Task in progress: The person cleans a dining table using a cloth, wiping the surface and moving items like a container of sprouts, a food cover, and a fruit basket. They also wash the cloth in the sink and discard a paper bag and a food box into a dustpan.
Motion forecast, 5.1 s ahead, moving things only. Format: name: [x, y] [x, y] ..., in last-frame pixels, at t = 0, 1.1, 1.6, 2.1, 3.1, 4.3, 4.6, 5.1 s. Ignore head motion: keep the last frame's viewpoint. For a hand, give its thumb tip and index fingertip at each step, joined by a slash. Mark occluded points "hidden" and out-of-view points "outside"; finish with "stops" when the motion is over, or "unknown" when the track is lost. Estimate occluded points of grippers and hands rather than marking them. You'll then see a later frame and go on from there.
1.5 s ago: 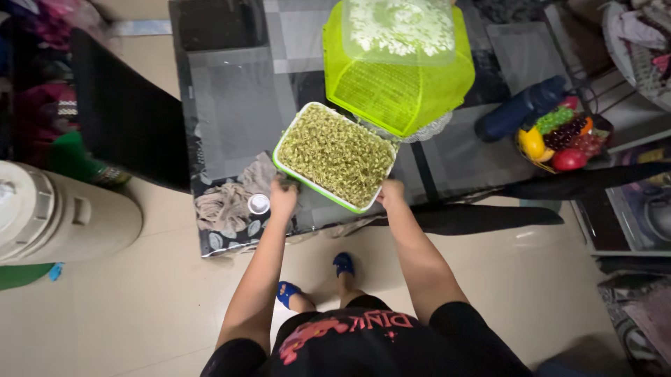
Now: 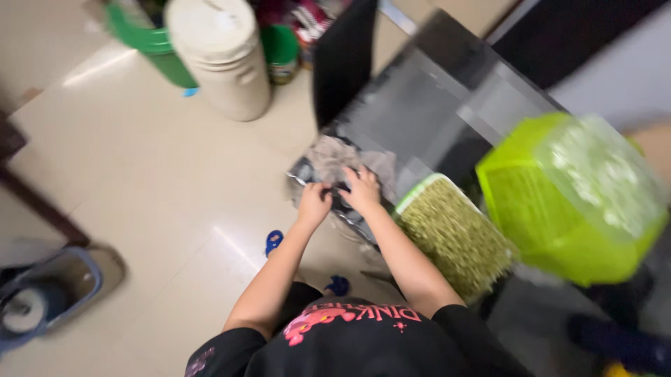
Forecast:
gray wiping cloth: [379, 172] [379, 172] [380, 170] [382, 168] [428, 101] [494, 118] [435, 75] [509, 97]
crumpled beige rag: [333, 159] [340, 160] [346, 160] [339, 163] [345, 166] stops
small clear cup: [324, 193] [259, 158] [296, 160] [305, 154] [327, 143] [379, 95] [377, 95] [384, 99]
left hand: [328, 194]/[328, 186] [248, 139]/[253, 142] [292, 146]/[295, 148] [326, 156]/[326, 155] [338, 134]/[338, 128] [390, 84]/[388, 75] [389, 87]/[386, 78] [394, 87]/[393, 80]
right hand: [343, 192]/[346, 167] [307, 173]/[313, 154] [354, 140]/[360, 132] [347, 166]/[360, 151] [410, 97]/[427, 95] [483, 108]/[494, 109] [419, 92]/[419, 79] [495, 89]/[508, 88]

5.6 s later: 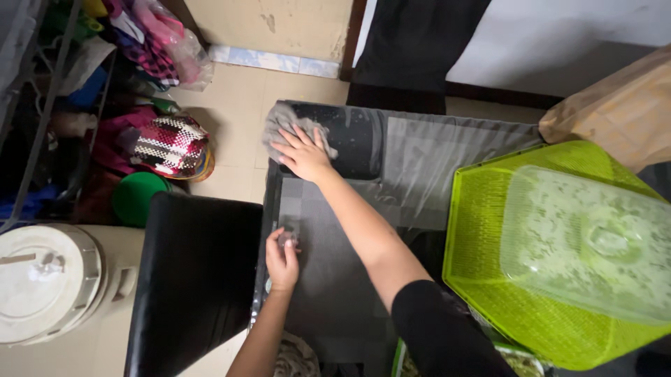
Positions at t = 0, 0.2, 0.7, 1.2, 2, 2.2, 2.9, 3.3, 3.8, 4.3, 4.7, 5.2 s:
gray wiping cloth: [294, 133] [355, 134] [322, 195] [412, 235] [317, 288] [271, 376] outside outside outside outside outside outside
crumpled beige rag: [296, 358] [296, 358] [296, 358] outside outside outside outside outside outside outside outside outside
small clear cup: [286, 240] [286, 233] [286, 330] outside outside outside outside outside outside outside outside outside
left hand: [288, 241]/[282, 229] [292, 235]/[285, 225] [302, 334]/[285, 320] outside/[281, 369] outside outside outside outside outside outside outside outside
right hand: [280, 155]/[274, 141] [347, 163]/[344, 145] [313, 222]/[307, 209] [378, 245]/[389, 224] [303, 321]/[303, 309] outside outside outside outside outside outside outside

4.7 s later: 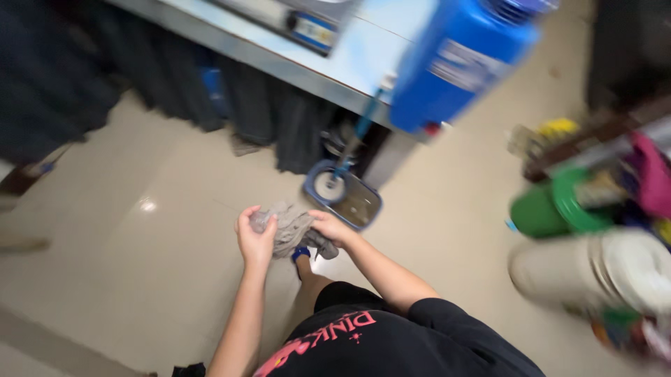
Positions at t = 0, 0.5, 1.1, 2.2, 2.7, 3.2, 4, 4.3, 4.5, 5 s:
gray wiping cloth: [322, 245] [223, 158] [80, 64] outside outside outside outside outside outside outside
crumpled beige rag: [290, 228] [179, 141] [24, 30] outside outside stops
small clear cup: [259, 220] [149, 152] outside outside outside outside hidden hidden hidden hidden
left hand: [273, 217]/[256, 208] [161, 144]/[140, 143] [13, 49]/outside outside outside outside outside outside outside outside
right hand: [306, 222]/[298, 220] [198, 137]/[188, 137] [65, 30]/[48, 38] outside outside outside outside outside outside outside

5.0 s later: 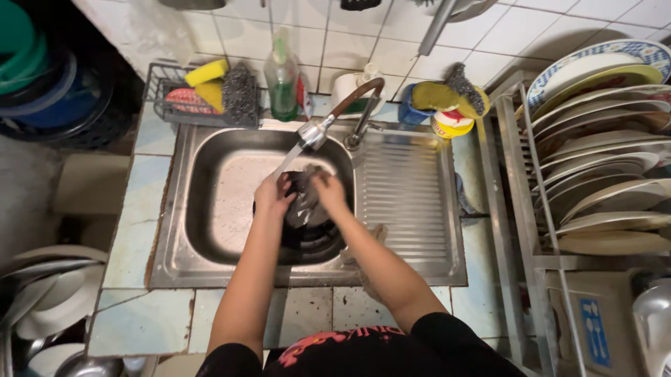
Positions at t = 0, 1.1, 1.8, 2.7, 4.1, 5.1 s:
gray wiping cloth: [307, 197] [290, 199] [299, 190] [296, 203] [301, 207] [290, 205]
brown gooseneck faucet with chrome head: [340, 108] [339, 110] [350, 118] stops
left hand: [278, 171]/[285, 171] [277, 165]/[279, 169] [279, 166]/[283, 167] [290, 185]/[289, 191] [288, 192]/[289, 192] [278, 186]/[289, 187]
right hand: [314, 177]/[316, 173] [331, 138]/[329, 128] [317, 176]/[312, 172] [291, 171]/[296, 171] [308, 189]/[309, 191] [289, 181]/[289, 183]

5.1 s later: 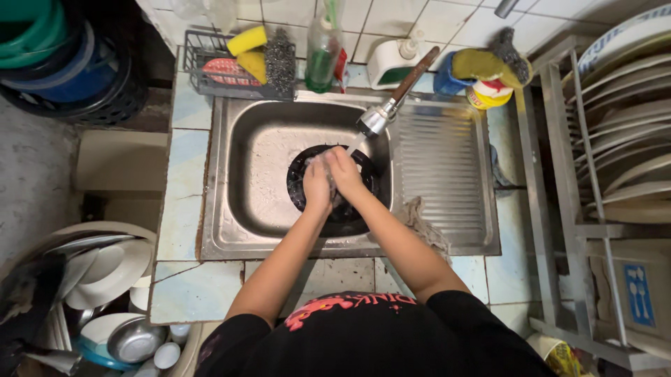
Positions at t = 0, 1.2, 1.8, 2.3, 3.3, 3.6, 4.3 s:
gray wiping cloth: [330, 178] [345, 166] [358, 165] [342, 181] [331, 195] [328, 198] [327, 272]
left hand: [319, 159]/[330, 160] [356, 175]/[343, 155] [369, 173]/[362, 154] [326, 160]/[338, 157] [337, 174]/[337, 188] [336, 176]/[332, 187] [327, 280]/[311, 261]
right hand: [329, 154]/[327, 156] [425, 105]/[424, 103] [368, 144]/[354, 149] [360, 164]/[355, 161] [320, 215]/[326, 203] [319, 224]/[322, 217] [339, 289]/[331, 256]

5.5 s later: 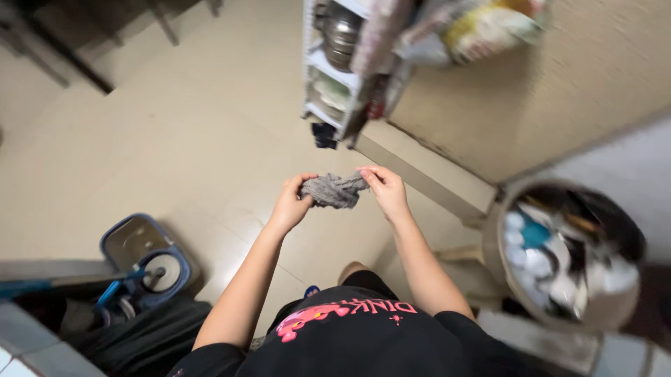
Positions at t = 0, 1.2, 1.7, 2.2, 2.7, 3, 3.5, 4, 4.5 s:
gray wiping cloth: [333, 190] [146, 36] outside outside outside outside outside outside outside
left hand: [309, 199]/[313, 177] [134, 3]/[146, 14] outside outside outside outside outside outside outside
right hand: [364, 172]/[359, 171] outside outside outside outside outside outside outside outside

